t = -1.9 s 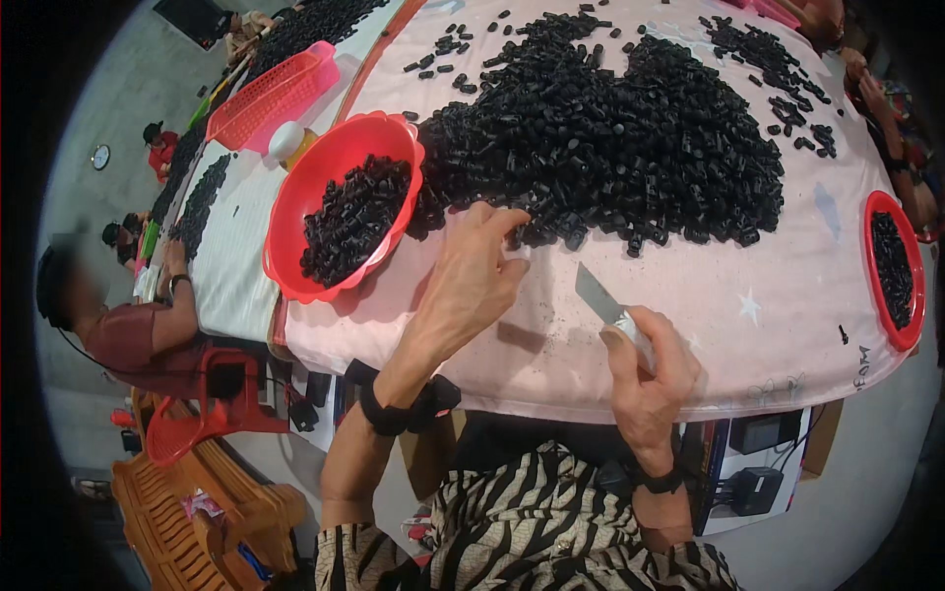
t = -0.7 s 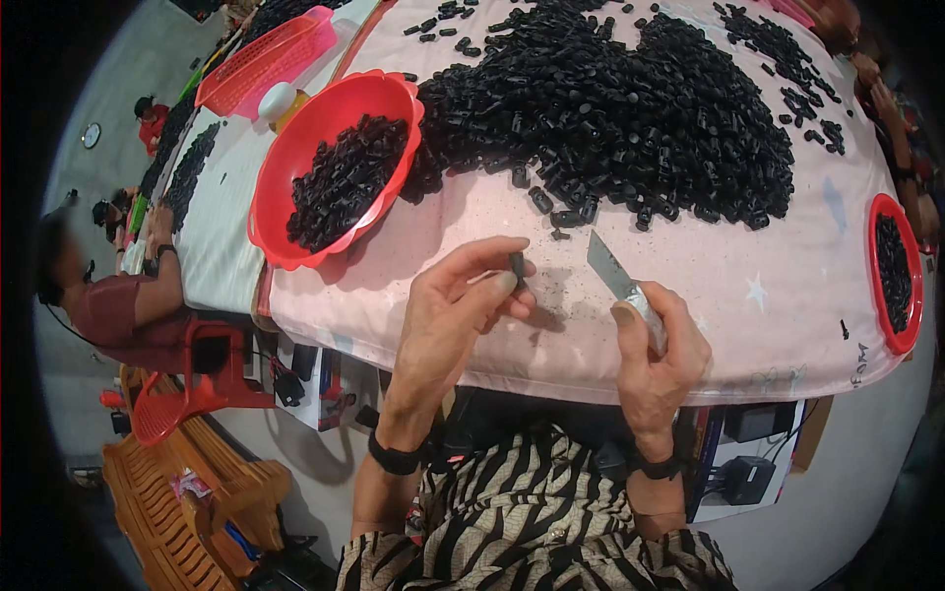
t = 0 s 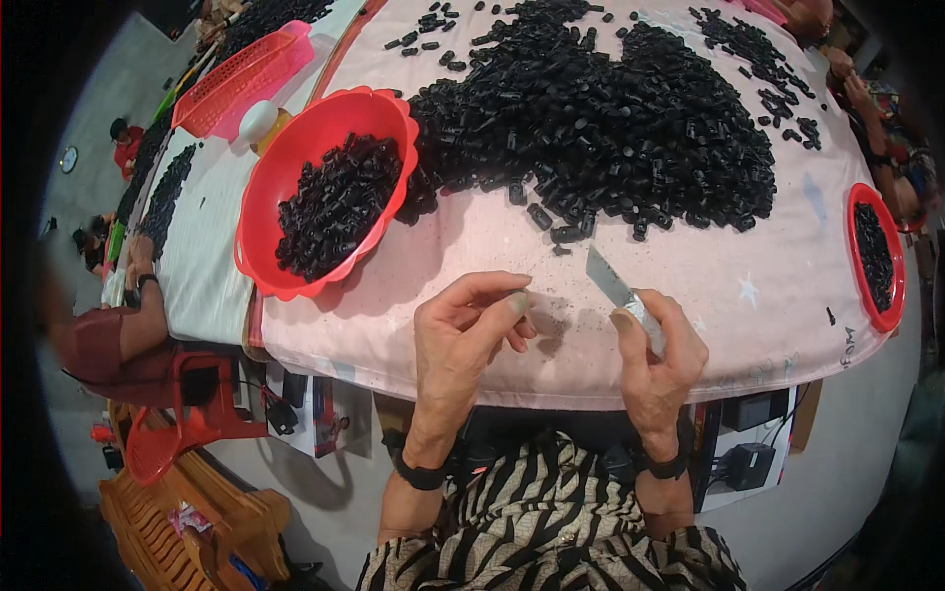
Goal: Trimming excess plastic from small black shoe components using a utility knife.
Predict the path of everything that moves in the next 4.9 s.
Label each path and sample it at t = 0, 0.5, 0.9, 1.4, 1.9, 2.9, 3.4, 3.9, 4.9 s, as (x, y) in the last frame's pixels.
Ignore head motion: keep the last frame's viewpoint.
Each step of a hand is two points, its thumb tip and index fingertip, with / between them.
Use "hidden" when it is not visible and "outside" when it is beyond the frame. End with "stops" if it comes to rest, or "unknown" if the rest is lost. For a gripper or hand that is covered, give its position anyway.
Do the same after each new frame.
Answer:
utility knife with taped handle: (629, 303) (626, 303) (621, 304) (617, 302) (618, 305) (621, 305) (593, 311) (559, 328) (557, 325)
left hand: (517, 304)/(522, 284) (514, 282)/(530, 268) (524, 306)/(529, 266) (504, 288)/(518, 270) (498, 288)/(516, 264) (501, 285)/(516, 265) (500, 280)/(516, 273) (497, 288)/(520, 264) (504, 296)/(526, 278)
right hand: (617, 313)/(637, 299) (612, 312)/(634, 296) (612, 314)/(632, 296) (607, 314)/(628, 296) (606, 317)/(627, 299) (609, 316)/(630, 297) (584, 325)/(601, 307) (556, 344)/(575, 314) (552, 342)/(573, 314)

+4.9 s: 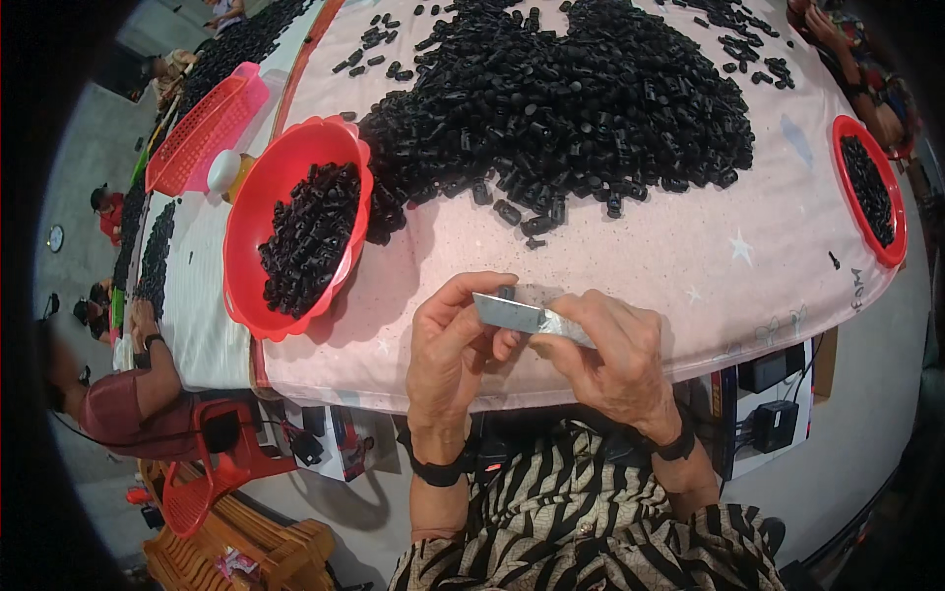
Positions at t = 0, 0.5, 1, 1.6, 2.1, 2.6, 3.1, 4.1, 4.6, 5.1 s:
utility knife with taped handle: (542, 321) (610, 286) (631, 268) (653, 264) (647, 264) (650, 266) (649, 269) (609, 270) stops
small black plastic shoe component: (505, 297) (503, 299) (495, 318) hidden hidden hidden hidden hidden hidden hidden
small black plastic shoe component: (537, 226) (537, 226) (537, 226) (537, 226) (537, 226) (522, 223) (499, 297) (523, 280) (523, 297) (514, 292)
left hand: (483, 301)/(503, 277) (485, 297)/(502, 272) (488, 309)/(496, 294) (294, 232)/(303, 221) (525, 225)/(519, 206) (538, 231)/(535, 217) (480, 287)/(497, 272) (525, 296)/(525, 258) (517, 293)/(526, 267) (488, 269)/(515, 267)
right hand: (540, 339)/(557, 307) (594, 304)/(611, 275) (625, 277)/(639, 263) (649, 278)/(661, 265) (641, 276)/(655, 260) (642, 277)/(659, 259) (639, 278)/(658, 261) (603, 287)/(620, 263) stops

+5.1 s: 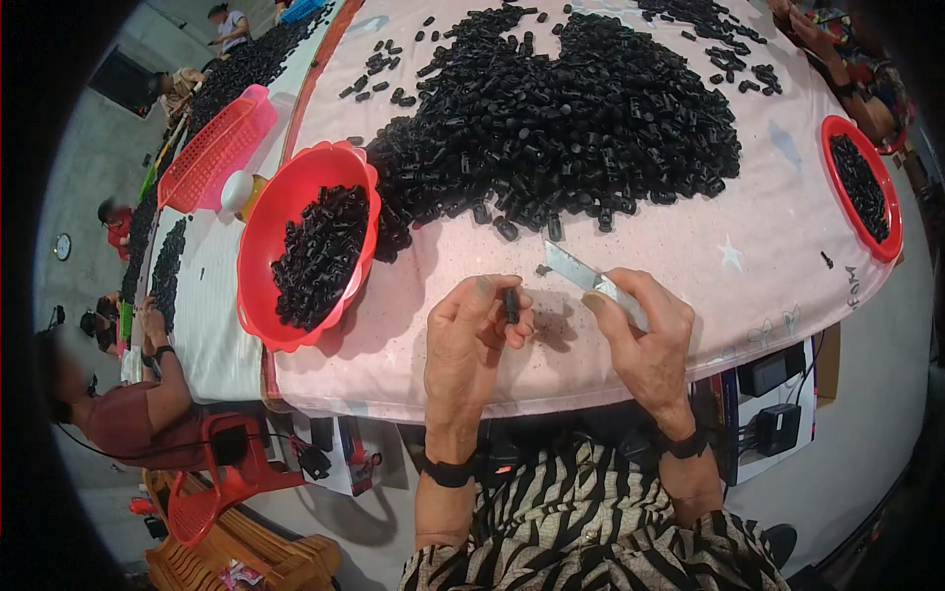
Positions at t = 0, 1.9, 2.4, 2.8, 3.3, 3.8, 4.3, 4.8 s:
utility knife with taped handle: (600, 284) (597, 288) (599, 289) (562, 326) (553, 328) (550, 326) (552, 325) (555, 320)
left hand: (487, 283)/(512, 281) (489, 299)/(502, 283) (506, 298)/(526, 275) (503, 303)/(523, 280) stops
right hand: (596, 300)/(609, 280) (592, 303)/(608, 281) (593, 305)/(607, 282) (559, 341)/(576, 313) (554, 346)/(568, 316) (550, 344)/(567, 311) stops

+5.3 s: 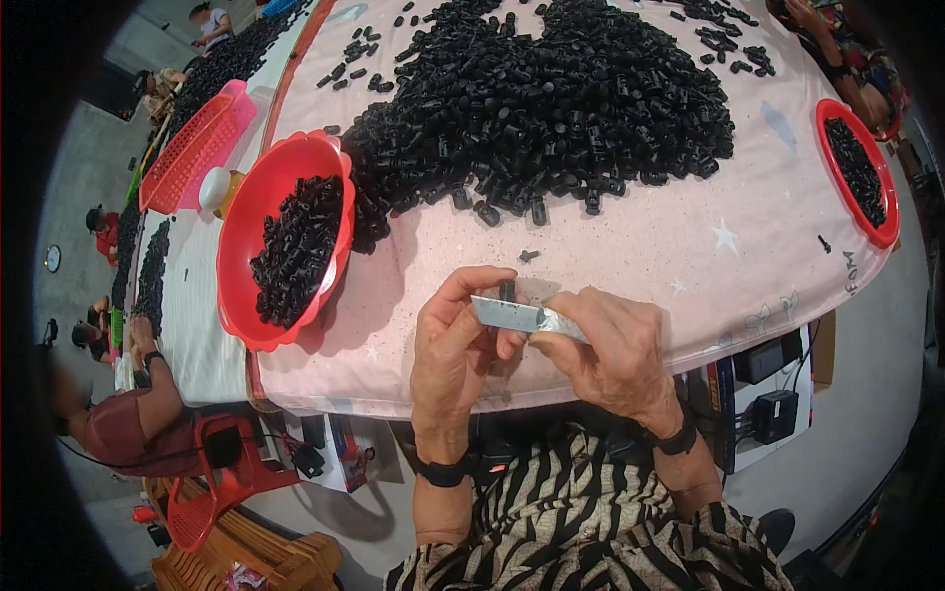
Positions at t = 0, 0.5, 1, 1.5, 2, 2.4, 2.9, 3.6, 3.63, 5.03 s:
utility knife with taped handle: (539, 319) (541, 316) (547, 309) (586, 282) (585, 284) (577, 286) (573, 289) (638, 255) stops
small black plastic shoe component: (506, 293) (505, 290) (507, 294) (511, 300) (507, 323) (511, 329) (509, 332) (302, 256) (302, 256) hidden
small black plastic shoe component: (486, 213) (486, 213) (486, 213) (486, 213) (486, 213) (486, 213) (486, 213) (486, 213) (486, 213) (484, 305)
left hand: (485, 298)/(506, 273) (484, 294)/(503, 270) (486, 298)/(504, 274) (497, 303)/(508, 275) (503, 301)/(516, 304) (507, 301)/(518, 309) (499, 301)/(515, 309) (304, 261)/(300, 246) (298, 253)/(294, 239) (493, 328)/(475, 278)
right hand: (539, 338)/(557, 305) (540, 332)/(560, 301) (544, 327)/(563, 298) (583, 297)/(594, 274) (583, 298)/(590, 278) (577, 302)/(588, 279) (575, 303)/(585, 283) (636, 270)/(650, 246) (634, 272)/(650, 248) (629, 277)/(647, 249)

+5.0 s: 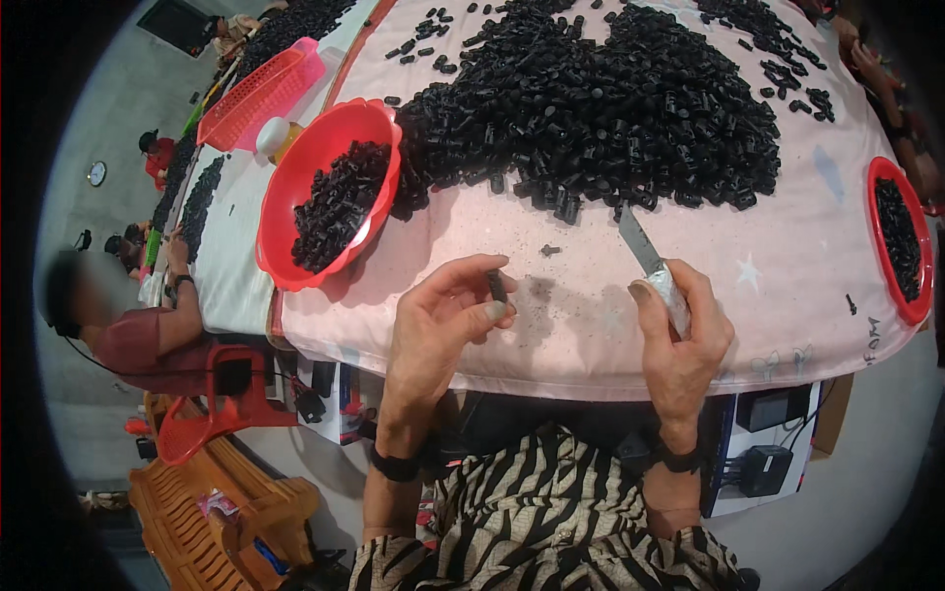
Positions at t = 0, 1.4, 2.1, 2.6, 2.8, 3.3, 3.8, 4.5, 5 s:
utility knife with taped handle: (657, 275) (666, 274) (600, 277) (593, 278) (582, 287) (570, 289) (598, 283) (571, 295) (548, 306)
small black plastic shoe component: (496, 287) (521, 279) (511, 265) (514, 266) (510, 264) (516, 276) (525, 274) (519, 286) (521, 273)
left hand: (501, 310)/(496, 261) (514, 267)/(534, 251) (497, 269)/(516, 239) (503, 275)/(514, 250) (497, 270)/(505, 247) (502, 274)/(524, 247) (510, 280)/(528, 250) (504, 279)/(522, 255) (499, 279)/(520, 254)
right hand: (642, 290)/(664, 266) (653, 288)/(677, 266) (593, 296)/(604, 267) (593, 293)/(605, 261) (583, 298)/(598, 267) (570, 303)/(582, 276) (589, 296)/(600, 273) (571, 309)/(587, 276) (551, 323)/(567, 294)

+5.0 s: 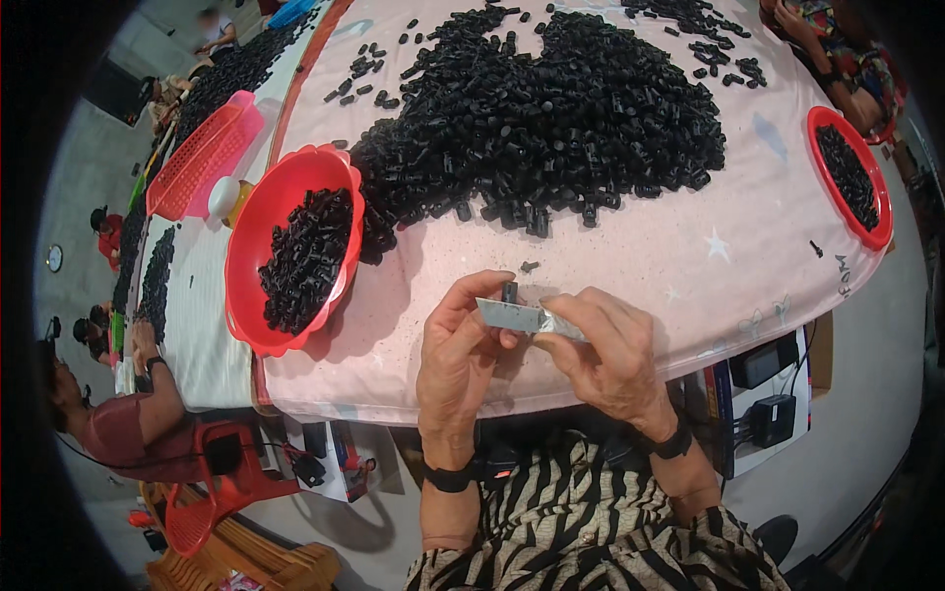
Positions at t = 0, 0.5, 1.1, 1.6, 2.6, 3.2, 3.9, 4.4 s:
utility knife with taped handle: (540, 321) (539, 321) (540, 320) (541, 316) (537, 322) (563, 294) (576, 289) (571, 293)
right hand: (546, 336)/(557, 305) (549, 335)/(558, 302) (548, 335)/(557, 300) (545, 336)/(559, 303) (545, 339)/(555, 301) (565, 309)/(577, 283) stops

